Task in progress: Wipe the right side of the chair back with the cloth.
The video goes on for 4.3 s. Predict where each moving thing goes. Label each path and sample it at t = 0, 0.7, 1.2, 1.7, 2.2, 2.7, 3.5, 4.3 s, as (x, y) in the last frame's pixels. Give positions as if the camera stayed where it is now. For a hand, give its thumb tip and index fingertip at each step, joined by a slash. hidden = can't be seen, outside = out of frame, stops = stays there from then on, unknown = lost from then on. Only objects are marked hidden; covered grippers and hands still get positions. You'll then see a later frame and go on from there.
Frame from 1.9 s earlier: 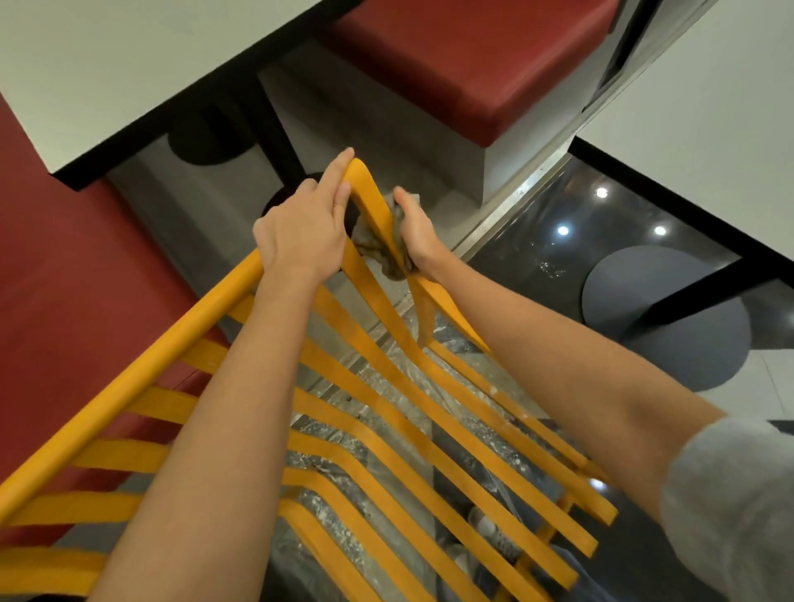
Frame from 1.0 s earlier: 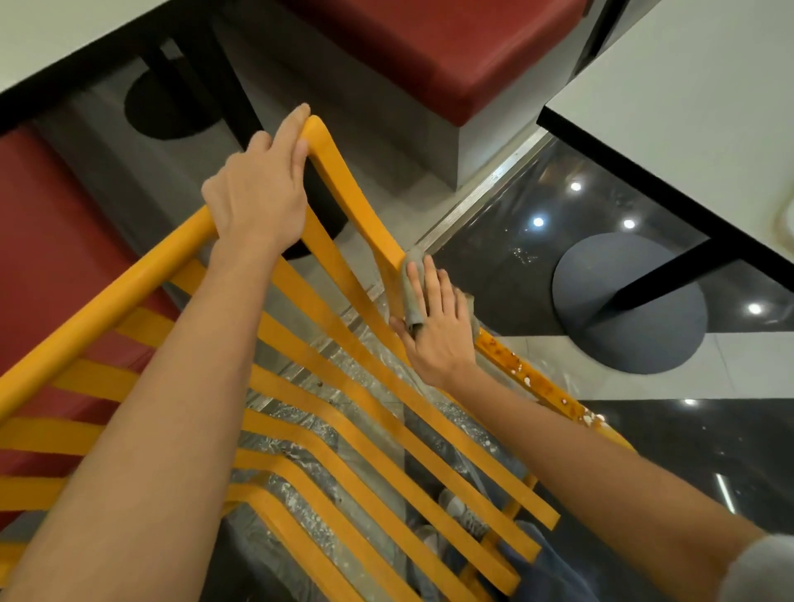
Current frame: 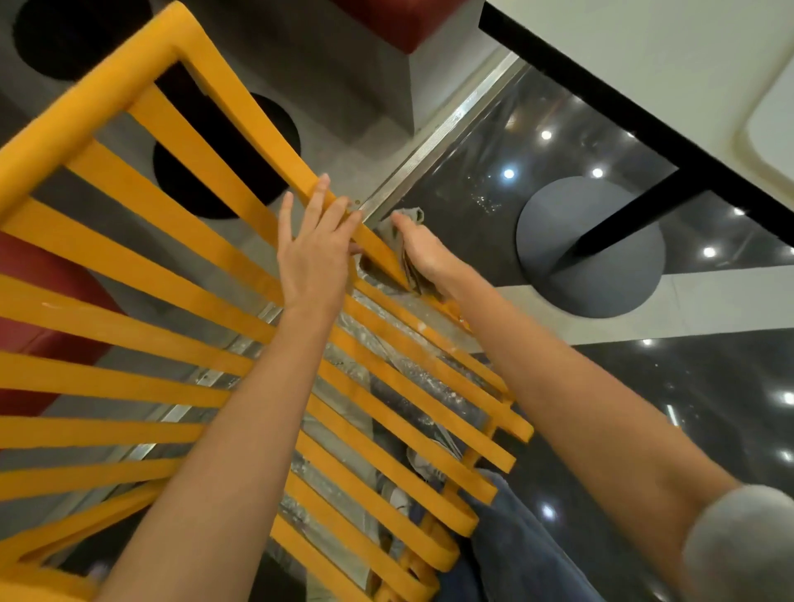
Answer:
grey-green cloth: (404, 248) (421, 280) (367, 233) (366, 226) (366, 225) (402, 278) (630, 339) (515, 343)
left hand: (356, 238)/(355, 209) (350, 237)/(357, 205) (291, 200)/(272, 188) (296, 168)/(285, 157) (295, 167)/(278, 157) (299, 168)/(281, 155) (394, 280)/(396, 241) (405, 280)/(401, 252)
right hand: (392, 216)/(383, 241) (408, 235)/(395, 275) (360, 185)/(345, 227) (360, 183)/(350, 215) (366, 180)/(350, 206) (388, 311)/(376, 261) (673, 324)/(644, 311) (481, 315)/(491, 296)

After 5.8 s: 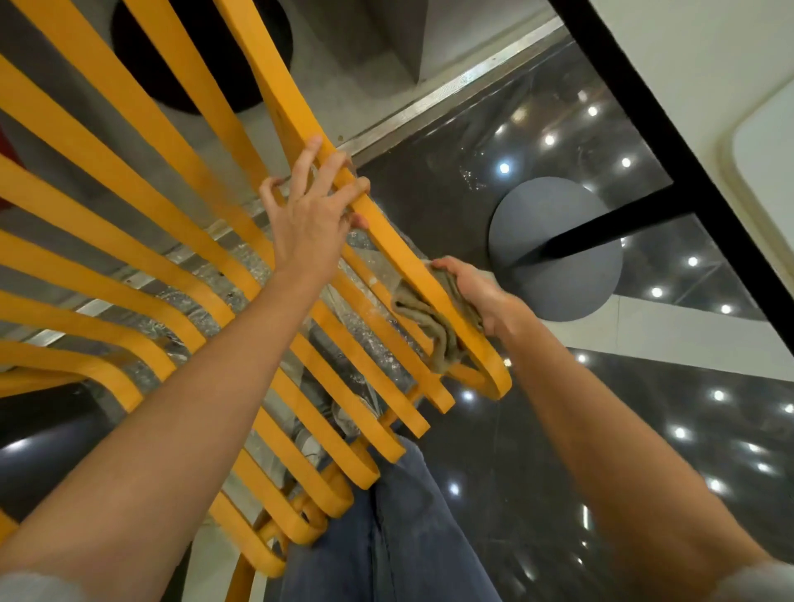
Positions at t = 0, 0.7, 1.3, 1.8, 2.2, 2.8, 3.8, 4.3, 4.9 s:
grey-green cloth: (434, 317) (430, 294) (492, 301) (348, 201) (369, 219) (424, 265) (452, 301) (498, 350) (497, 370)
left hand: (355, 217)/(364, 185) (358, 217)/(365, 189) (332, 198)/(306, 179) (319, 161)/(340, 159) (328, 164)/(345, 162) (358, 169)/(329, 156) (356, 173)/(333, 158) (361, 179)/(308, 154) (444, 311)/(454, 269)
right hand: (434, 260)/(422, 293) (441, 245)/(411, 268) (497, 276)/(501, 244) (347, 219)/(360, 167) (364, 230)/(386, 191) (405, 235)/(398, 260) (451, 298)/(457, 283) (495, 349)/(489, 345) (515, 355)/(488, 361)

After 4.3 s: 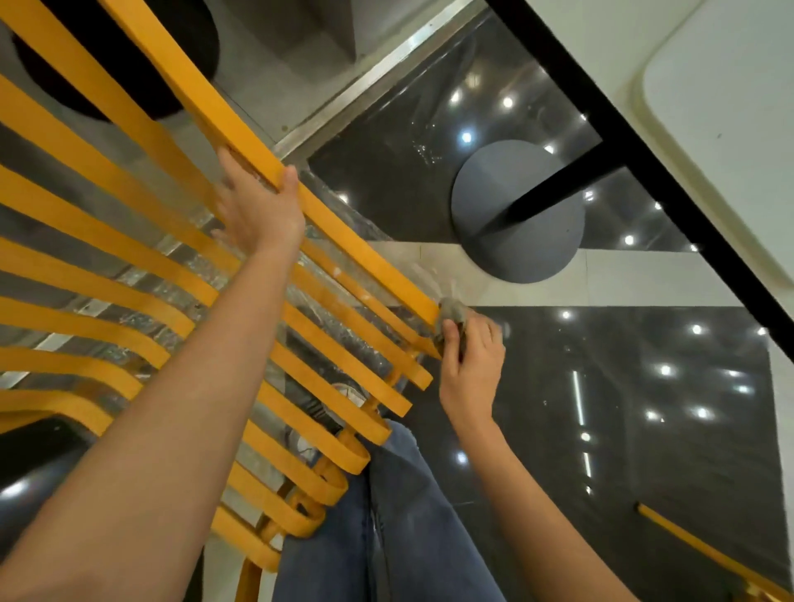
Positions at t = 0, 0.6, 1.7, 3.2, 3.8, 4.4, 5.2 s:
grey-green cloth: (457, 320) (461, 340) (442, 315) (314, 210) (345, 218) (382, 250) hidden
left hand: (292, 169)/(234, 151) (398, 290)/(401, 247) (399, 289)/(402, 243) (317, 194)/(322, 173) (334, 227)/(333, 195) (381, 256)/(361, 242) (341, 220)/(322, 216)
right hand: (452, 320)/(449, 317) (475, 323)/(451, 332) (445, 308)/(433, 318) (413, 315)/(417, 290) (422, 315)/(424, 310) (423, 313)/(425, 315) (421, 312)/(423, 308)

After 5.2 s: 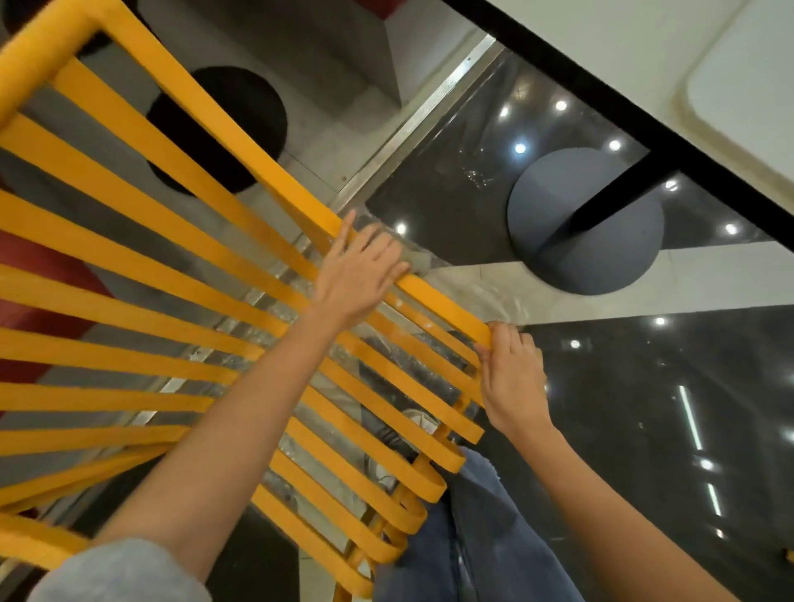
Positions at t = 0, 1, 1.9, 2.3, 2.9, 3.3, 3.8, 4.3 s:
grey-green cloth: hidden (339, 248) outside outside outside outside (45, 321) (148, 337)
left hand: (399, 262)/(382, 259) (317, 246)/(344, 251) outside outside outside outside outside outside
right hand: (482, 340)/(484, 335) (478, 340)/(486, 324) (78, 71)/(9, 9) outside outside outside/(25, 305) (62, 310)/(40, 322) (168, 322)/(138, 328)

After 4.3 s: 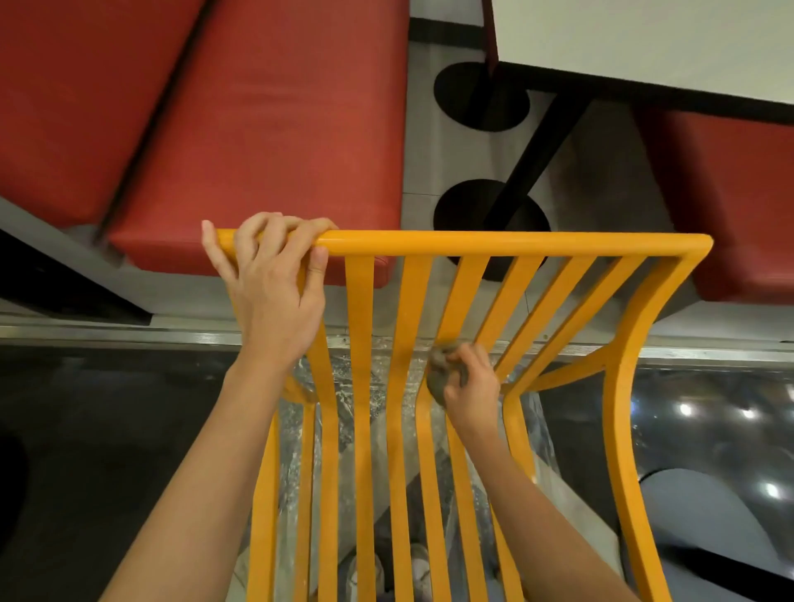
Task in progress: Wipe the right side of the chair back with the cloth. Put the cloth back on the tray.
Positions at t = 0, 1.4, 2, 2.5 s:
grey-green cloth: (444, 370) (408, 432) (531, 577) outside
left hand: (321, 237)/(328, 225) (322, 243)/(333, 221) (506, 552)/(512, 543) outside
right hand: (463, 373)/(452, 363) (406, 399)/(419, 386) (559, 538)/(542, 515) outside

